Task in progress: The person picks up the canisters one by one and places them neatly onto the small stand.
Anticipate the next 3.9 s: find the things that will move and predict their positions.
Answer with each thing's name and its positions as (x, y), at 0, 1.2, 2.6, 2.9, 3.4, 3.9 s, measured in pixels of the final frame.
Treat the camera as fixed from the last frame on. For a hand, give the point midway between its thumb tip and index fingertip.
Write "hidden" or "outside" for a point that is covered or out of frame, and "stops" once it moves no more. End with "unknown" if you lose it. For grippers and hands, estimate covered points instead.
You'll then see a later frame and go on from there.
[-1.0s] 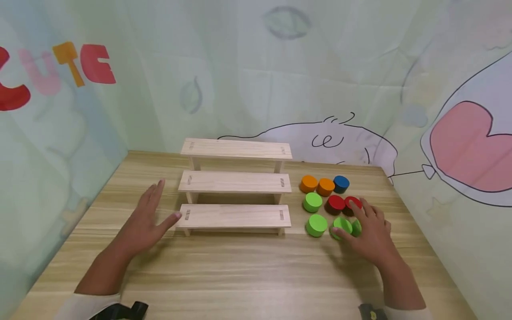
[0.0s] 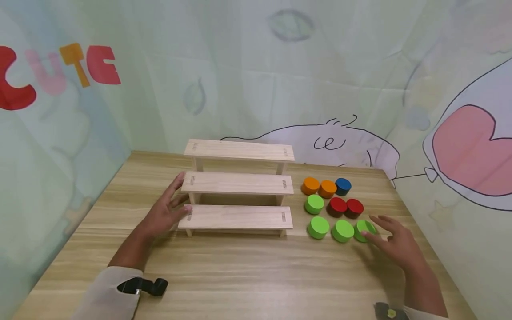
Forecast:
green round canister: (366, 230) (364, 231) (374, 195) (363, 176) (339, 150) (312, 132)
right hand: (354, 223) (354, 231) (361, 199) (352, 180) (331, 155) (304, 134)

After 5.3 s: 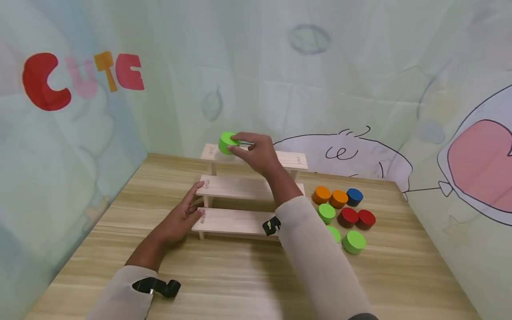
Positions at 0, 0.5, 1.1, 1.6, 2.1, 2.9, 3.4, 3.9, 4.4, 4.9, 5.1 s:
right hand: (221, 144) (216, 144) (212, 147) (214, 143) (219, 139) (227, 156) (251, 187) (281, 203) (307, 213) (329, 221) (337, 220)

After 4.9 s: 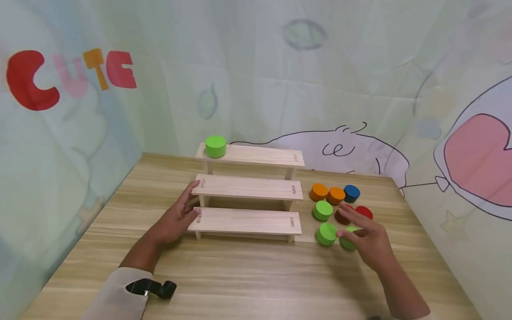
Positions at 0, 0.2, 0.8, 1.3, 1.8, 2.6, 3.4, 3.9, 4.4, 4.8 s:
green round canister: (350, 238) (350, 238) (350, 238) (350, 238) (351, 239) (352, 238) (358, 231) (359, 217) (354, 199) (336, 179)
right hand: (326, 218) (334, 217) (342, 226) (342, 234) (340, 240) (341, 238) (348, 231) (351, 220) (347, 201) (331, 180)

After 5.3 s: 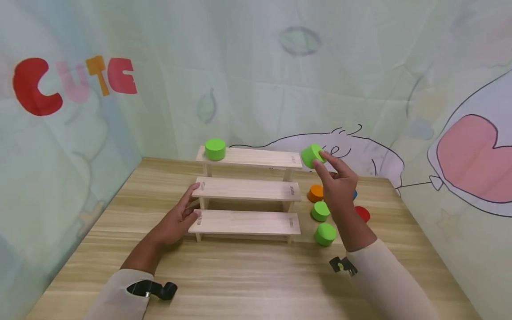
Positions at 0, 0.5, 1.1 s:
green round canister: (313, 156) (292, 141) (270, 134)
right hand: (307, 156) (286, 142) (263, 136)

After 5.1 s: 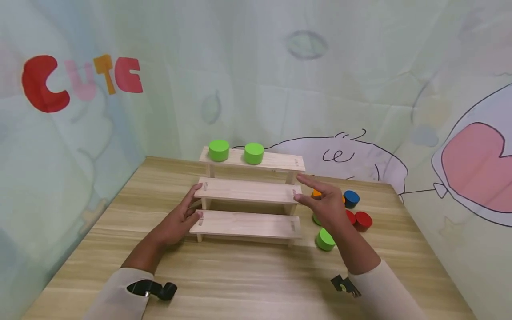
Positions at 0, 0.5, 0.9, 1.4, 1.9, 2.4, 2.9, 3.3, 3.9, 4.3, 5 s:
green round canister: (326, 239) (326, 239) (326, 239) (326, 239) (326, 239) (326, 239) (327, 238) (326, 238) (326, 238) (327, 235) (327, 225)
right hand: (286, 185) (298, 207) (307, 220) (313, 226) (315, 228) (316, 233) (316, 237) (317, 239) (316, 238) (316, 235) (318, 227)

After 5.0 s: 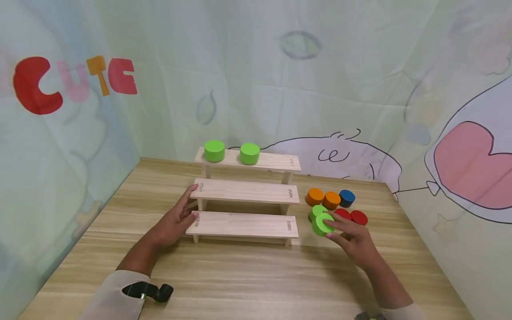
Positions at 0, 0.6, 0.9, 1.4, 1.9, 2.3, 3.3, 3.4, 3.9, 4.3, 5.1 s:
green round canister: (323, 224) (326, 210) (324, 200) (319, 180) (305, 157) (296, 147) (285, 156) stops
right hand: (315, 226) (318, 214) (315, 203) (310, 181) (295, 155) (287, 145) (274, 154) (274, 155) (272, 157) (275, 154) (298, 168)

